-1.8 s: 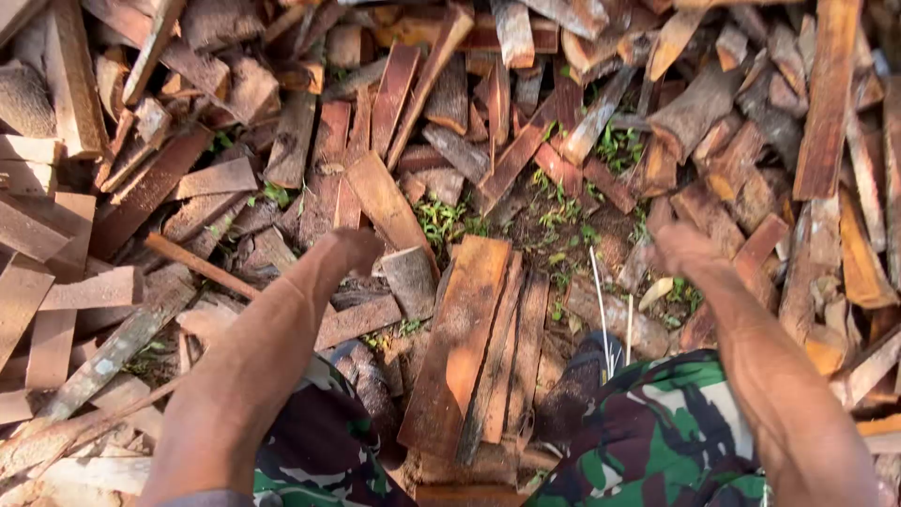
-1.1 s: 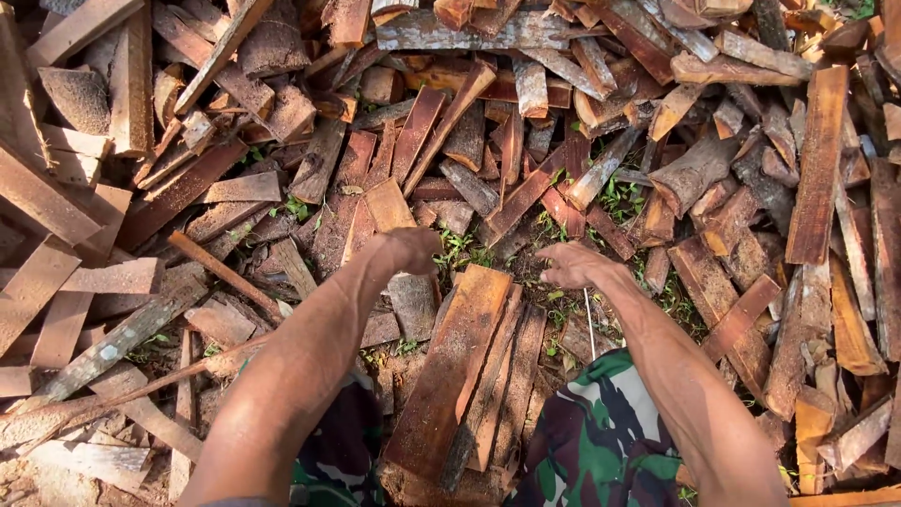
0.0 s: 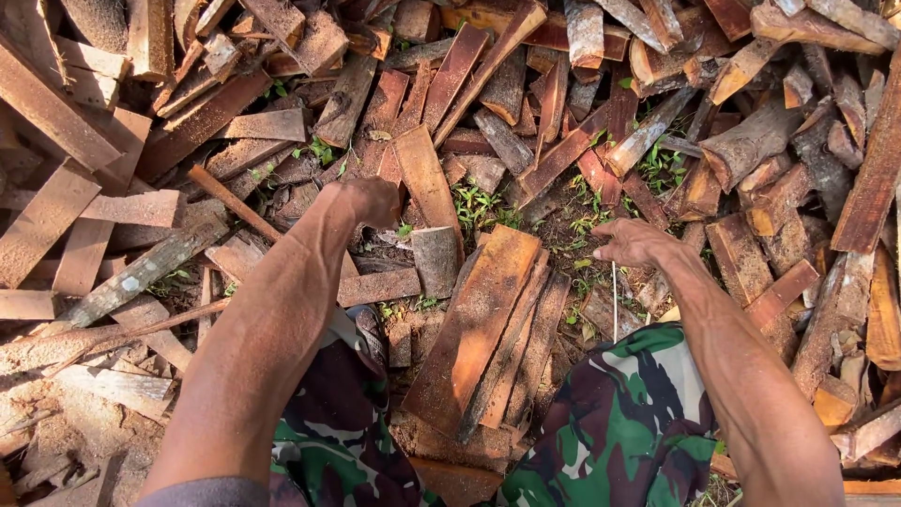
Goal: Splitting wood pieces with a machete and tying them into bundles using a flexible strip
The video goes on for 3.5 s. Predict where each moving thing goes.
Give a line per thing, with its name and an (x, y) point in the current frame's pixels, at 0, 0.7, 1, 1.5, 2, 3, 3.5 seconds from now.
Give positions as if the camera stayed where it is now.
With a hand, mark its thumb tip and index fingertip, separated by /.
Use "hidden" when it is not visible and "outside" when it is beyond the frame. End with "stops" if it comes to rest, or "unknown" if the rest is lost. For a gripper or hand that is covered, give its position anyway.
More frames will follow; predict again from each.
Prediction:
left hand: (389, 224)/(389, 218) (386, 222)/(383, 209) (385, 224)/(382, 209) (386, 224)/(381, 209) (387, 224)/(384, 208) (425, 330)/(424, 326) (421, 381)/(431, 355)
right hand: (596, 255)/(596, 233) (603, 259)/(602, 237) (605, 258)/(607, 237) (606, 257)/(609, 237) (604, 258)/(605, 238) (584, 260)/(581, 241) (423, 203)/(445, 160)

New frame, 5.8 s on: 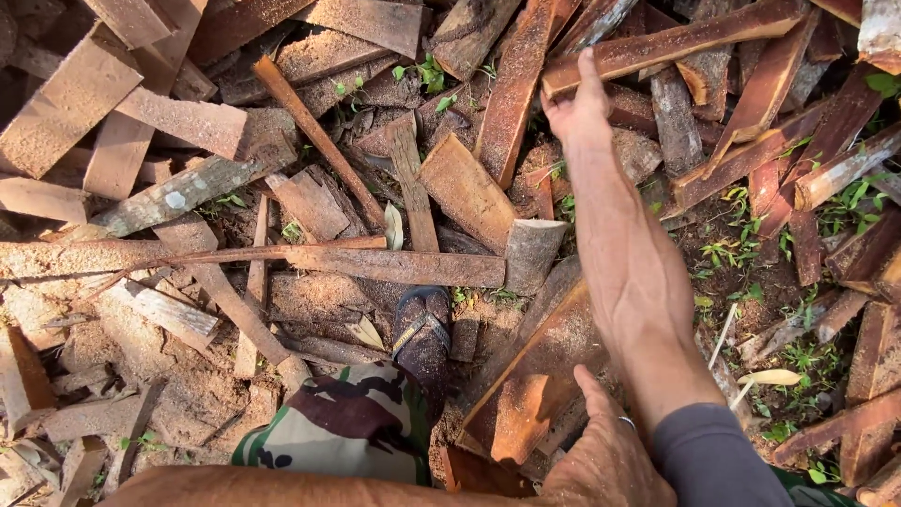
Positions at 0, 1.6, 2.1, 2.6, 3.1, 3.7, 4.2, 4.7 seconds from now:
thin split stick with mottled bark: (673, 46) (560, 340) (577, 355) stops
reddish split wood with white lichen: (591, 24) (591, 24) (591, 24) (610, 62) (630, 101) (565, 297) (585, 309) (578, 299)
right hand: (593, 56)/(583, 73) (600, 419)/(620, 370) outside unknown

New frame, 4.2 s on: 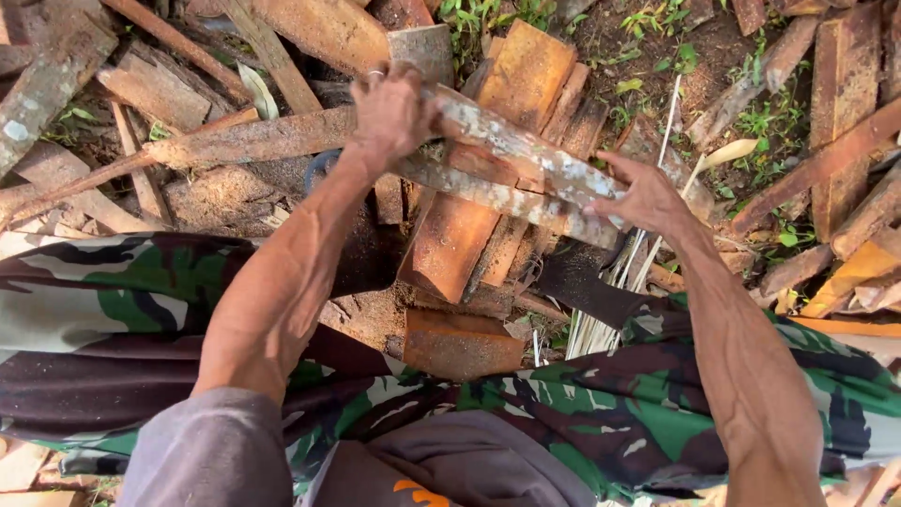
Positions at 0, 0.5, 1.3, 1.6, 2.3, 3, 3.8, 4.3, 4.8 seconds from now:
reddish split wood with white lichen: (524, 149) (513, 142) (502, 152) (495, 159) (497, 155) (477, 159) (467, 143) stops
tapered orange wood piece with mossy bark: outside outside outside outside outside outside outside outside (566, 185)
left hand: (437, 100)/(422, 83) (426, 107)/(379, 59) (370, 90)/(369, 83) (374, 92)/(376, 88) (372, 84)/(383, 99) (361, 91)/(366, 109) unknown
right hand: (591, 215)/(596, 152) (636, 186)/(661, 159) (630, 185)/(644, 188) (608, 190)/(624, 190) (620, 184)/(625, 183) (601, 191)/(621, 185) (663, 258)/(698, 220) (566, 129)/(596, 62) (580, 197)/(552, 113)

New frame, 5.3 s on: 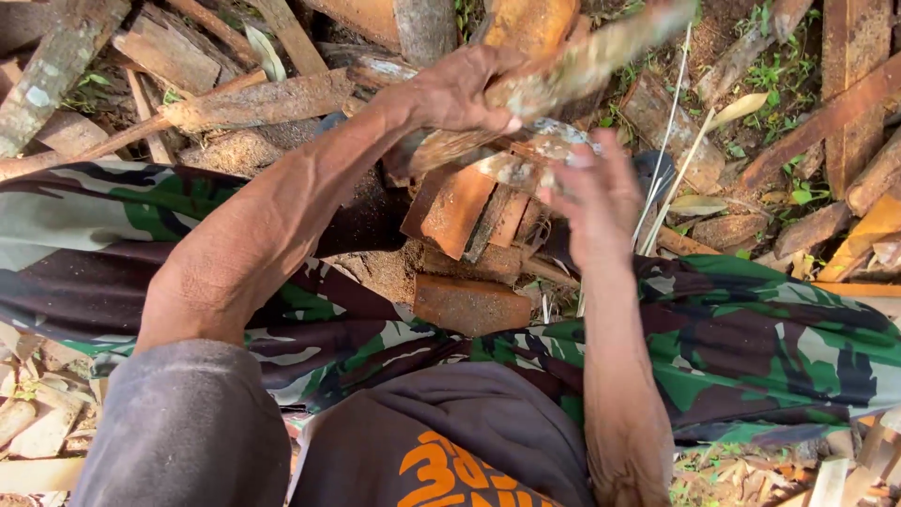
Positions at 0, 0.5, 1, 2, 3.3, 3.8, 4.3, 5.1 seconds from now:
tapered orange wood piece with mossy bark: (549, 85) (466, 140) (457, 147) stops
left hand: (503, 125)/(528, 84) (422, 155)/(465, 128) (439, 147)/(477, 119) (483, 202)/(504, 138) (505, 191)/(521, 154) (509, 184)/(529, 155) (500, 184)/(528, 153) (496, 168)/(524, 142)
right hand: (567, 165)/(606, 125) (561, 170)/(590, 133) (558, 182)/(567, 180) (543, 208)/(545, 214) (546, 5)/outside unknown

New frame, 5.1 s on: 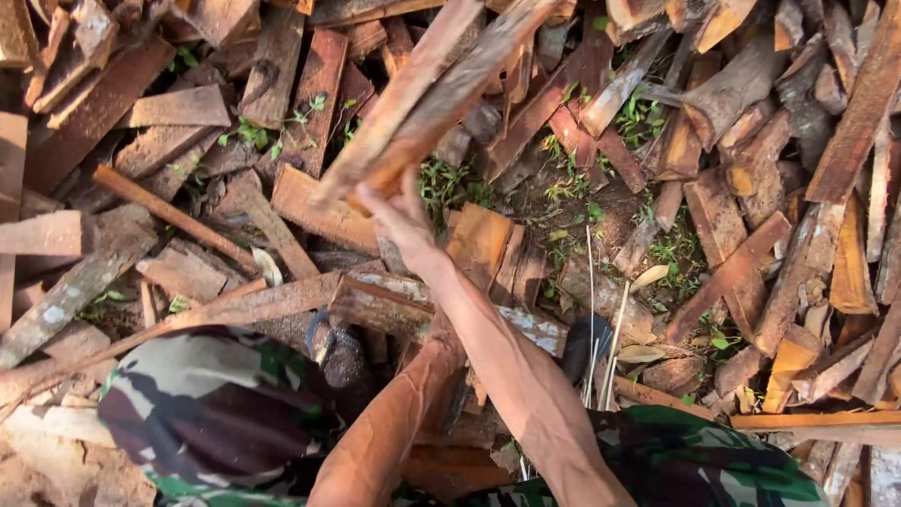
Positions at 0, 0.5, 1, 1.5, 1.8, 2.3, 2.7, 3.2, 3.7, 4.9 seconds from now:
wide split wood with gray bark: (458, 92) (393, 190) (410, 192) (537, 201) (563, 254) (457, 223) (436, 211) (457, 234) (464, 282) (444, 292)
long pale split stick: (401, 99) (286, 197) stops
left hand: (457, 328)/(478, 305) (465, 305)/(472, 286) (470, 323)/(481, 288) (473, 348)/(483, 283) (473, 341)/(473, 281) (461, 331)/(478, 292) (466, 343)/(475, 292) (475, 332)/(473, 307) (491, 335)/(496, 279) (481, 319)/(505, 268)
right hand: (358, 189)/(404, 165) (404, 231)/(400, 186) (420, 210)/(388, 181) (504, 213)/(515, 163) (564, 217)/(558, 226) (480, 226)/(487, 208) (503, 260)/(494, 199) (518, 288)/(520, 233) (532, 322)/(524, 263) (514, 326)/(514, 272)

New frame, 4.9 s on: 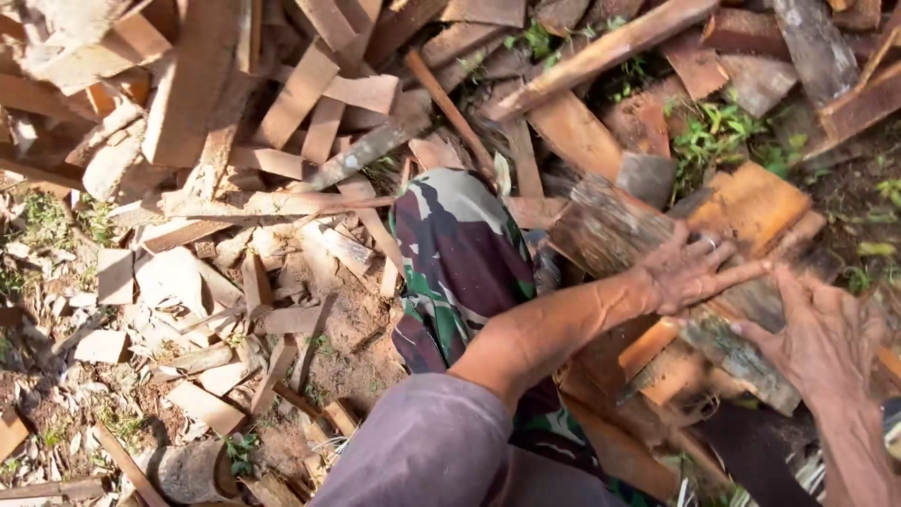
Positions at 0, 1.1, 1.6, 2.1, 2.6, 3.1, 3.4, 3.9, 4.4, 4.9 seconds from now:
tapered orange wood piece with mossy bark: (690, 327) (652, 303) (639, 292) (682, 302) (682, 302) (682, 302) (682, 302) (686, 298) (673, 295) (672, 299)
wide split wood with gray bark: (676, 253) (673, 250) (705, 278) (719, 289) (743, 289) stops
left hand: (694, 306)/(768, 262) (578, 199)/(579, 190) (580, 184)/(571, 193) (695, 275)/(682, 200) (674, 330)/(739, 261) (687, 324)/(731, 248) (695, 326)/(732, 245) (674, 327)/(743, 249) (681, 336)/(743, 256) (682, 330)/(762, 281)
right hand: (744, 328)/(783, 270) (716, 324)/(771, 287) (693, 343)/(730, 272) (695, 353)/(730, 279) (837, 363)/(873, 326) (804, 479)/(794, 458) (832, 418)/(855, 417) (784, 402)/(793, 393) (776, 404)/(788, 392) (836, 416)/(801, 394)

